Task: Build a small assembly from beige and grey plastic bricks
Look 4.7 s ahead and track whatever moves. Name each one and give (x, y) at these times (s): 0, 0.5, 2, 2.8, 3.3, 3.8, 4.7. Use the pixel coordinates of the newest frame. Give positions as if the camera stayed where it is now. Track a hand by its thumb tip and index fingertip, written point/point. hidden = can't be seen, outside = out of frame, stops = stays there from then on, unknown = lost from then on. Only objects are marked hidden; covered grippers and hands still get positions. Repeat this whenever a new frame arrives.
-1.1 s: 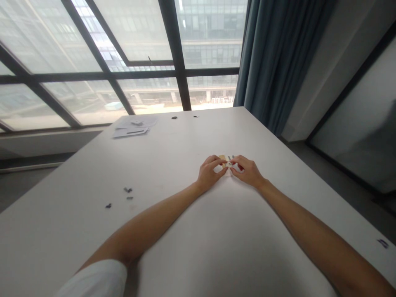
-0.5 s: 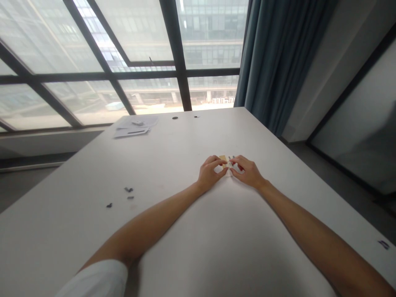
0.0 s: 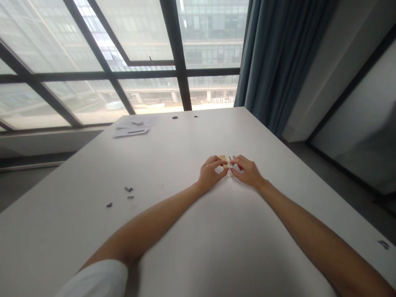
small cream brick: (230, 166) (230, 166) (238, 158) (238, 163) stops
left hand: (227, 168)/(228, 164) (227, 168)/(228, 164) (224, 163)/(227, 162) stops
right hand: (233, 169)/(230, 164) (233, 168)/(229, 164) (240, 160)/(238, 157) (241, 164)/(239, 162) stops

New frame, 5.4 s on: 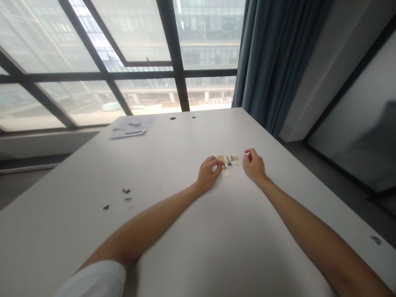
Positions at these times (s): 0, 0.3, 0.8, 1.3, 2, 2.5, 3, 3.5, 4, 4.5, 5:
narrow grey brick: (128, 199) (128, 199) (128, 199) (128, 199) (128, 199) (128, 199) (128, 199) (128, 199) (128, 199) (126, 203) (141, 195)
left hand: (221, 164)/(224, 166) (221, 164)/(224, 166) (221, 164)/(225, 166) (221, 164)/(225, 166) (220, 165)/(224, 166) (218, 160)/(222, 161) (167, 175)/(173, 176) (109, 199)/(113, 198) (119, 206)/(123, 201) (120, 204)/(124, 203) (136, 199)/(139, 197)

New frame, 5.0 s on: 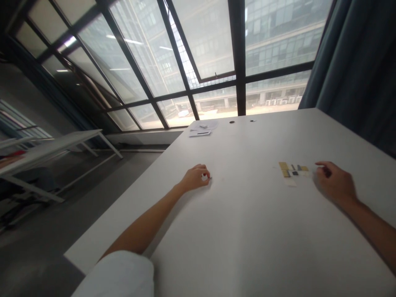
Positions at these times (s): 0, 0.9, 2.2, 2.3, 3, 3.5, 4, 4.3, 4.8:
narrow grey brick: (210, 178) (290, 173) (282, 177) stops
left hand: (207, 180)/(209, 179) (286, 171)/(287, 171) (278, 178)/(280, 177) stops
right hand: (319, 170)/(316, 165) (295, 175)/(293, 172) (287, 180)/(284, 180) stops

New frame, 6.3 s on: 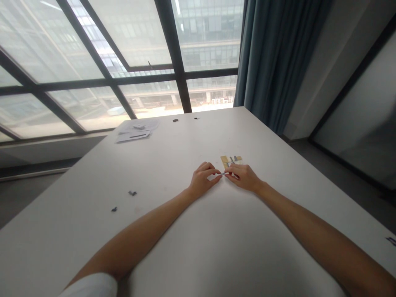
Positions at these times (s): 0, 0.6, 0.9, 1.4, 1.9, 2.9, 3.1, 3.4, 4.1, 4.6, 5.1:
narrow grey brick: (223, 174) (223, 174) (223, 173) (223, 172) (242, 153) (235, 168) stops
right hand: (227, 175)/(226, 175) (227, 175)/(226, 175) (227, 174)/(226, 175) (227, 173)/(226, 173) (244, 155)/(244, 156) (238, 168)/(238, 169) stops

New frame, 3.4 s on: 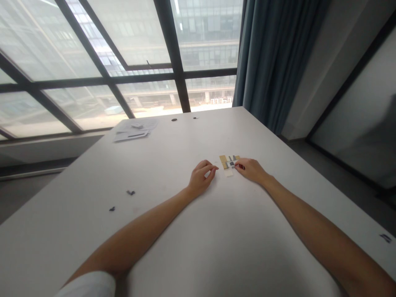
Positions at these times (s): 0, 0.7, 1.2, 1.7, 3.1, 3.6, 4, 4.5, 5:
right hand: (237, 167)/(236, 168) (237, 167)/(236, 169) (237, 166)/(237, 168) (237, 167)/(237, 169) (239, 161)/(241, 166) (247, 155)/(249, 162) (249, 156)/(250, 162) (249, 158)/(250, 163) (249, 159)/(250, 163)

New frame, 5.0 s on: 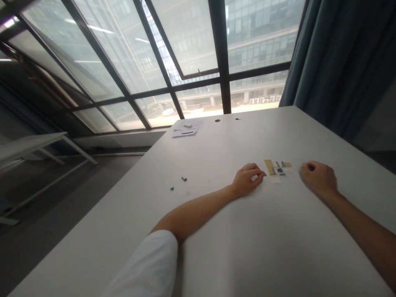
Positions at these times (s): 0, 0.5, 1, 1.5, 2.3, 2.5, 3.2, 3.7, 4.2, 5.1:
small grey brick: (183, 178) (183, 178) (183, 178) (183, 178) (182, 176) (195, 169) (270, 172) (273, 174) (274, 175) (274, 170)
left hand: (263, 175)/(266, 177) (262, 175)/(265, 176) (252, 162)/(254, 164) (188, 171)/(189, 171) (182, 176)/(183, 177) (193, 170)/(194, 170) (267, 173)/(269, 173) (270, 175)/(272, 175) (271, 176)/(273, 175) (271, 171)/(269, 171)
right hand: (304, 166)/(304, 171) (304, 166)/(304, 170) (303, 166)/(303, 170) (303, 166)/(302, 170) (303, 166)/(303, 170) (303, 166)/(302, 170) (296, 165)/(295, 170) (278, 178)/(275, 177) (278, 177)/(276, 177) (280, 174)/(277, 173)

